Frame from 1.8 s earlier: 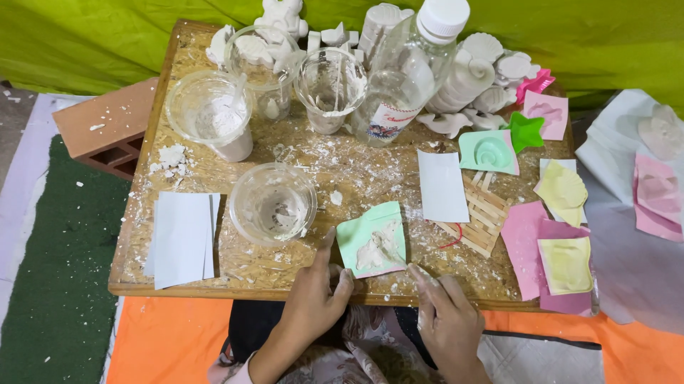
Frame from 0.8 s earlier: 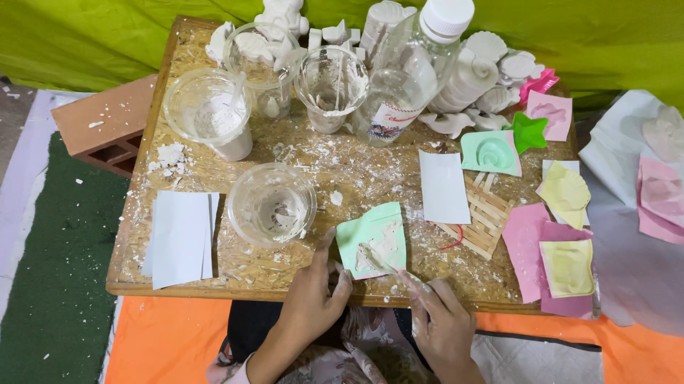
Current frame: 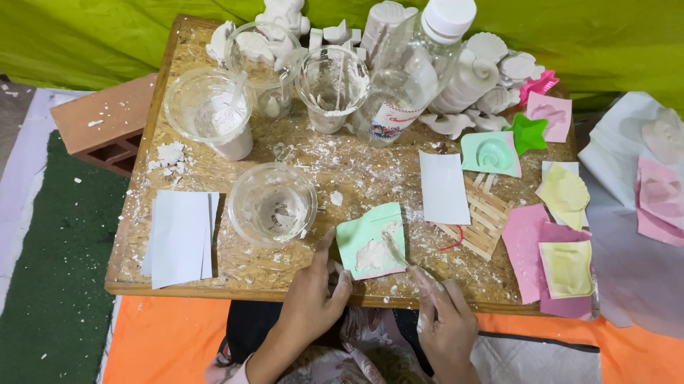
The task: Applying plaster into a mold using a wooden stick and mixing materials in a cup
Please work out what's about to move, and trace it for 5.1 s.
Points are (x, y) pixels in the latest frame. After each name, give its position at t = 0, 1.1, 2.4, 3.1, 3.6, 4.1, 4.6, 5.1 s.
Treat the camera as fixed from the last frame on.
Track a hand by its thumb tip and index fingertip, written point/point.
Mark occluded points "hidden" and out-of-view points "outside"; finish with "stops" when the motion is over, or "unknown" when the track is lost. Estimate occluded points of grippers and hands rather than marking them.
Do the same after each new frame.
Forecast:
plaster-coated plastic spoon: (400, 257) (385, 274) (413, 236) (405, 248) (408, 245) (406, 253) (396, 265) (408, 248)
right hand: (426, 290)/(419, 270) (422, 297)/(406, 279) (460, 267)/(438, 242) (440, 273)/(429, 253) (442, 272)/(432, 251) (439, 280)/(434, 264) (434, 295)/(421, 274) (438, 276)/(431, 257)

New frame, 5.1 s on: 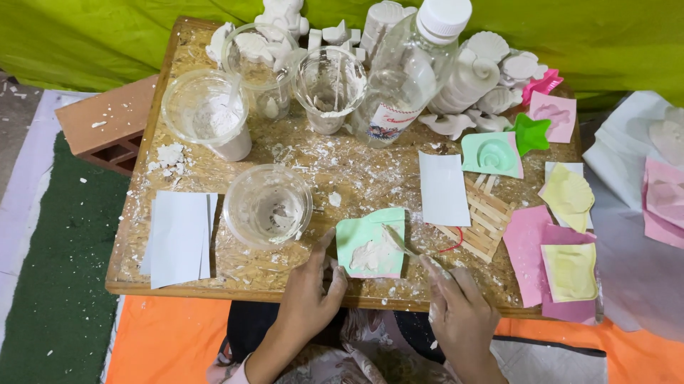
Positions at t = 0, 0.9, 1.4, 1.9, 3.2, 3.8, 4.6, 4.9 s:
clear plastic mixing cup: (268, 206) (268, 206) (268, 206) (273, 204) (297, 226) (307, 232) (312, 202) (275, 188)
plaster-coated plastic spoon: (406, 250) (388, 256) (433, 238) (407, 225) (309, 228) (325, 234) (348, 205) (388, 190)
left hand: (341, 274)/(332, 229) (342, 271)/(332, 228) (329, 234)/(330, 214) (304, 248)/(241, 179) (294, 231)/(295, 203) (307, 237)/(299, 202) (309, 240)/(280, 186) (296, 226)/(254, 175)
right hand: (436, 279)/(429, 259) (417, 289)/(410, 268) (454, 272)/(443, 252) (449, 254)/(443, 242) (341, 241)/(335, 248) (355, 257)/(346, 251) (372, 211)/(361, 200) (427, 202)/(412, 196)

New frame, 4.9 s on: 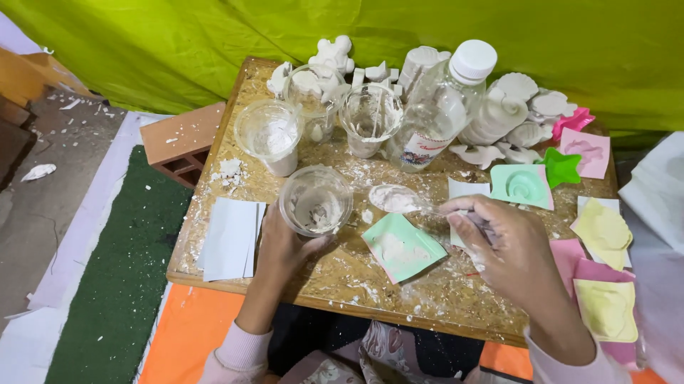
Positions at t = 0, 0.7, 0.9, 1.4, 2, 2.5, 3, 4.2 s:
plaster-coated plastic spoon: (419, 206) (413, 254) (413, 252) (407, 255) (401, 269) (405, 273) (423, 276) (318, 205)
left hand: (332, 237)/(300, 189) (369, 256)/(364, 227) (372, 251)/(366, 228) (371, 250)/(366, 229) (375, 257)/(363, 228) (381, 270)/(369, 238) (382, 270)/(369, 242) (336, 228)/(272, 194)
right hand: (453, 217)/(440, 213) (436, 270)/(424, 258) (437, 269)/(426, 256) (431, 271)/(420, 259) (423, 294)/(416, 277) (424, 300)/(418, 284) (438, 302)/(439, 289) (374, 100)/(356, 88)

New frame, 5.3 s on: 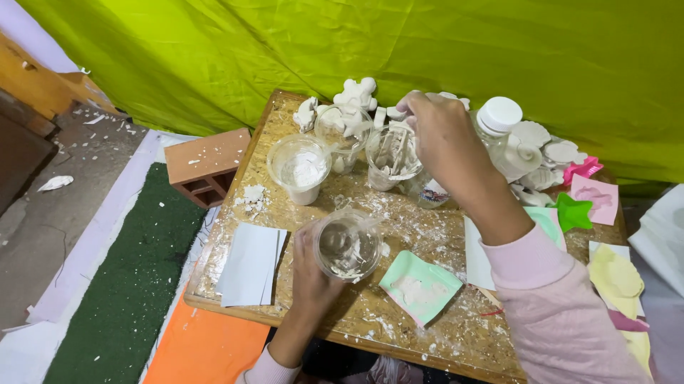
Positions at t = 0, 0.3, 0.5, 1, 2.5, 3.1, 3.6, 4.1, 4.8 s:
clear plastic mixing cup: (347, 246) (344, 248) (344, 249) (334, 230) (352, 256) (347, 254) (341, 242) stops
plaster-coated plastic spoon: (360, 239) (356, 240) (356, 241) (343, 222) (356, 244) (383, 255) (460, 272) (473, 301) (437, 311)
wooden stick: (402, 149) (392, 160) (398, 157) (437, 131) (402, 157) stops
left hand: (356, 264)/(326, 222) (355, 263)/(324, 223) (354, 264)/(323, 223) (350, 260)/(308, 221) (356, 267)/(337, 221) (360, 274)/(331, 226) (360, 292)/(305, 253) (388, 292)/(385, 269) (392, 299)/(389, 288)
right hand: (409, 117)/(405, 118) (406, 128)/(407, 133) (411, 122)/(412, 127) (484, 130)/(454, 111) (366, 225)/(366, 223) (433, 274)/(425, 259) (485, 304)/(464, 289) (493, 330)/(484, 310) (461, 342)/(456, 321)

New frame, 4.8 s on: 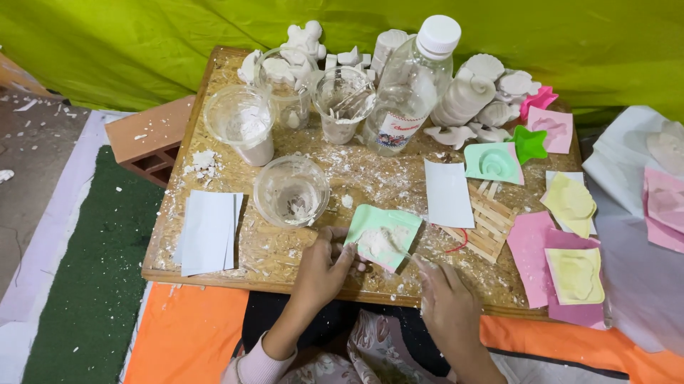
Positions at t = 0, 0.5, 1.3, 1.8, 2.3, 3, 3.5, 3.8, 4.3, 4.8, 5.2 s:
plaster-coated plastic spoon: (402, 253) (385, 264) (387, 257) (421, 231) (418, 236) (408, 252) (416, 258) (412, 249) (412, 248) (421, 228) (411, 216)
left hand: (353, 244)/(351, 235) (356, 252)/(354, 243) (354, 253)/(350, 238) (353, 254)/(352, 236) (349, 246)/(352, 226) (347, 224)/(346, 218) (352, 232)/(346, 215) (355, 224)/(349, 213) (357, 214)/(346, 201) (356, 224)/(352, 205) (362, 234)/(351, 212)
right hand: (426, 278)/(422, 260) (408, 292)/(398, 267) (408, 280)/(401, 258) (437, 252)/(430, 238) (447, 257)/(440, 242) (438, 266)/(425, 250) (467, 281)/(433, 252) (452, 261)/(429, 246) (449, 258)/(437, 248) (449, 244)/(438, 232) (439, 231)/(423, 219)

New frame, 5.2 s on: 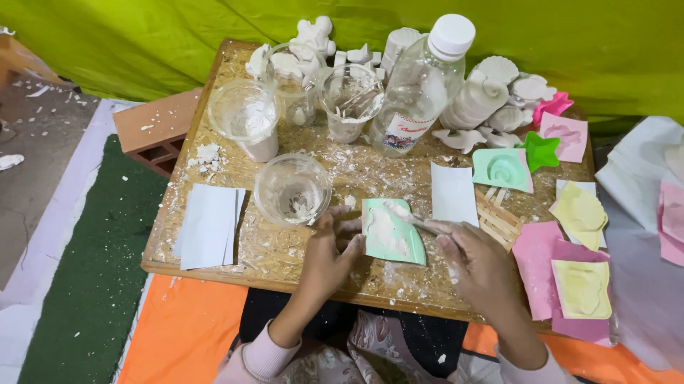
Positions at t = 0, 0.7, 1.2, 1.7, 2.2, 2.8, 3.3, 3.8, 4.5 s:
clear plastic mixing cup: (293, 191) (293, 191) (303, 219) (293, 190) stops
plaster-coated plastic spoon: (415, 221) (304, 191) (321, 215) (311, 199) (304, 192) stops
left hand: (364, 237)/(354, 214) (317, 222)/(254, 171) (321, 232)/(283, 192) (315, 221)/(272, 178) (350, 240)/(349, 219) (358, 235)/(361, 226) (360, 238)/(359, 232) (359, 231)/(363, 209) (357, 254)/(352, 226)
right hand: (442, 238)/(427, 224) (334, 152)/(308, 124) (390, 114)/(445, 69) (444, 113)/(484, 79) (426, 172)/(416, 161) (394, 207)/(391, 211) (393, 213)/(382, 206) (384, 204)/(372, 185) (372, 84)/(344, 72)

